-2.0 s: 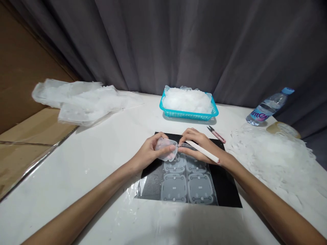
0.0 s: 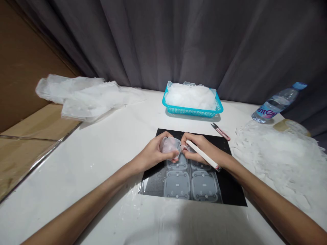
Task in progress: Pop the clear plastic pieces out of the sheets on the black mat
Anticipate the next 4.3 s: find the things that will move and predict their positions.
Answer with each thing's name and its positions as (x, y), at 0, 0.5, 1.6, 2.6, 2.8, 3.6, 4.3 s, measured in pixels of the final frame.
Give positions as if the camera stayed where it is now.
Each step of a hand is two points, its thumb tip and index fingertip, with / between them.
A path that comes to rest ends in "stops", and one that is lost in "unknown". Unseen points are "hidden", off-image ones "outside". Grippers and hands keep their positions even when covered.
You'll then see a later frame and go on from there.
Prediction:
white-handled craft knife: (202, 154) (206, 147) (209, 148) (208, 151) (206, 154) (205, 155) (207, 151)
left hand: (180, 153)/(174, 144) (181, 150)/(174, 148) (182, 149)/(177, 149) (185, 151)/(175, 151) (185, 152)/(179, 149) (182, 156)/(175, 152) (182, 152)/(178, 153)
right hand: (187, 154)/(184, 150) (184, 152)/(185, 146) (183, 157)/(185, 155) stops

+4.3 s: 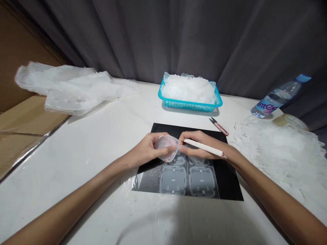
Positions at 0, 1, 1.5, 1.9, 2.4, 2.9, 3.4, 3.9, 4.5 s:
white-handled craft knife: (203, 147) (203, 148) (204, 146) (208, 148) (215, 158) (215, 162) (212, 157) (212, 157) (203, 150)
clear rounded plastic piece: (168, 148) (168, 148) (130, 129) (162, 147) (169, 143) (172, 147) (174, 145) (173, 144) (174, 142)
left hand: (178, 149)/(173, 149) (179, 149)/(173, 151) (146, 127)/(144, 130) (169, 143)/(170, 146) (168, 145)/(173, 148) (172, 150)/(176, 148) (168, 150)/(174, 148) (165, 149)/(169, 148) (163, 146)/(165, 147)
right hand: (180, 151)/(182, 151) (177, 154)/(183, 153) (180, 150)/(184, 153) (176, 148)/(176, 147) (179, 144)/(180, 147) (179, 148)/(179, 149) (180, 146)/(180, 146) (179, 146)/(179, 147) (174, 145)/(175, 146)

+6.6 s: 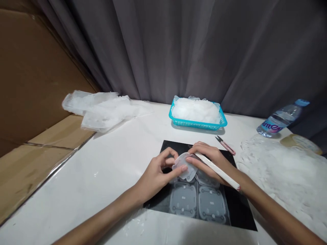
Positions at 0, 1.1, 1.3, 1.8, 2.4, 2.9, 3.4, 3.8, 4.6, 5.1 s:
white-handled craft knife: (216, 169) (221, 174) (221, 175) (219, 179) (216, 183) (217, 189) (216, 188) (213, 188) (212, 162) (217, 188)
clear rounded plastic piece: (185, 167) (183, 161) (181, 163) (182, 161) (181, 161) (185, 162) (185, 163) (178, 162) (170, 146) (174, 160)
left hand: (185, 167)/(177, 165) (178, 160)/(182, 161) (180, 166)/(180, 162) (180, 162)/(178, 163) (181, 162)/(178, 163) (182, 162)/(178, 165) (184, 166)/(186, 164) (183, 166)/(184, 166) (168, 140)/(172, 138) (181, 163)/(172, 161)
right hand: (188, 159)/(190, 161) (194, 163)/(193, 162) (192, 163)/(193, 163) (193, 165)/(194, 165) (193, 164)/(192, 164) (194, 166)/(190, 165) (193, 163)/(192, 166) (191, 164)/(190, 165) (197, 146)/(197, 152) (190, 164)/(187, 162)

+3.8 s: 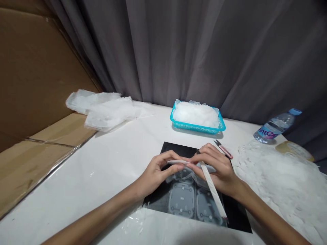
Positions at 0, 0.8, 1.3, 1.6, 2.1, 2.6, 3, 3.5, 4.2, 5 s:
white-handled craft knife: (212, 187) (210, 164) (216, 187) (219, 189) (219, 188) (215, 166) (211, 161) (207, 165) (234, 156) (230, 151)
clear rounded plastic piece: (179, 162) (172, 147) (176, 160) (179, 165) (181, 172) (181, 168) (175, 140) hidden hidden hidden
clear rounded plastic piece: (207, 176) (207, 176) (207, 176) (207, 176) (207, 176) (207, 176) (207, 176) (207, 176) (207, 176) (208, 158)
left hand: (184, 166)/(184, 166) (170, 141)/(174, 139) (182, 163)/(173, 161) (184, 165)/(177, 162) (185, 165)/(180, 164) (183, 157)/(180, 160) (167, 136)/(172, 132) (201, 106)/(202, 101) (201, 163)/(197, 165) (207, 181)/(196, 165)
right hand: (192, 164)/(191, 165) (197, 148)/(197, 154) (191, 164)/(188, 162) (193, 164)/(190, 163) (194, 168)/(184, 161) (198, 148)/(199, 157) (194, 148)/(195, 156) (192, 148)/(193, 156) (206, 148)/(208, 155) (209, 153)/(212, 157)

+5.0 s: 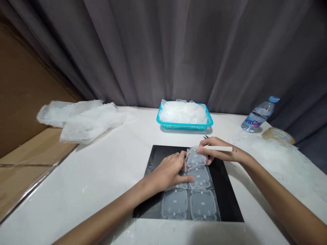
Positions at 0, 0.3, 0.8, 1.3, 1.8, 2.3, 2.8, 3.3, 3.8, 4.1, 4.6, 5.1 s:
white-handled craft knife: (217, 148) (219, 154) (220, 151) (226, 153) (218, 166) (216, 170) (220, 175) (222, 182) (243, 128) (235, 146) (233, 148) (234, 152)
clear rounded plastic piece: (197, 157) (199, 173) (195, 164) (192, 158) (192, 158) (192, 158) (192, 158) (191, 158) (218, 119) (200, 161) (203, 185) (190, 160)
clear molded plastic sheet: (189, 191) (189, 206) (184, 198) (182, 194) (182, 194) (182, 194) (182, 194) (182, 194) (182, 194) (182, 194) (185, 193) (182, 192)
left hand: (197, 181)/(186, 166) (201, 213)/(191, 186) (188, 196)/(188, 167) (198, 185)/(194, 154) (193, 177)/(191, 153) (194, 178)/(193, 155) (194, 178)/(193, 156) (194, 178)/(191, 153) (195, 177)/(188, 146) (198, 175)/(191, 141) (208, 210)/(207, 177) (188, 149)/(185, 158)
right hand: (197, 153)/(201, 156) (198, 166)/(205, 170) (197, 159)/(201, 165) (200, 144)/(194, 142) (198, 169)/(202, 171) (196, 172)/(196, 172) (198, 171)/(200, 174) (195, 171)/(194, 167) (227, 116)/(226, 120) (205, 148)/(203, 153) (204, 140)/(202, 141) (204, 145)/(201, 153)

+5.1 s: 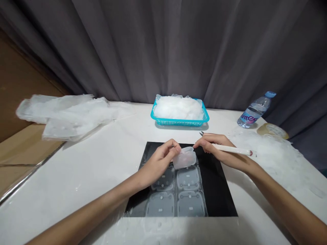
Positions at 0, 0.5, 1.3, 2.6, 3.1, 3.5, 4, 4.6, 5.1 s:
white-handled craft knife: (229, 149) (226, 153) (206, 162) (204, 165) (203, 165) (205, 165) (204, 154) (209, 163) (210, 169)
clear rounded plastic piece: (184, 158) (183, 156) (179, 148) (179, 151) hidden hidden hidden hidden hidden
clear molded plastic sheet: (176, 191) (176, 191) (176, 191) (176, 191) (176, 191) (176, 191) (177, 184) (175, 189) (174, 191)
left hand: (182, 146)/(179, 156) (181, 146)/(185, 144) (181, 140)/(180, 134) (169, 133)/(180, 142) (186, 91)/(183, 86) (184, 164)/(178, 150) (175, 161)/(165, 164) (191, 176)/(188, 153) (190, 185)/(188, 156)
right hand: (199, 142)/(196, 150) (195, 149)/(197, 155) (189, 155)/(184, 153) (189, 154)/(187, 156) (187, 154)/(181, 150) (188, 152)/(183, 150) (195, 140)/(193, 143) (196, 162)/(193, 158) (196, 173)/(195, 173)

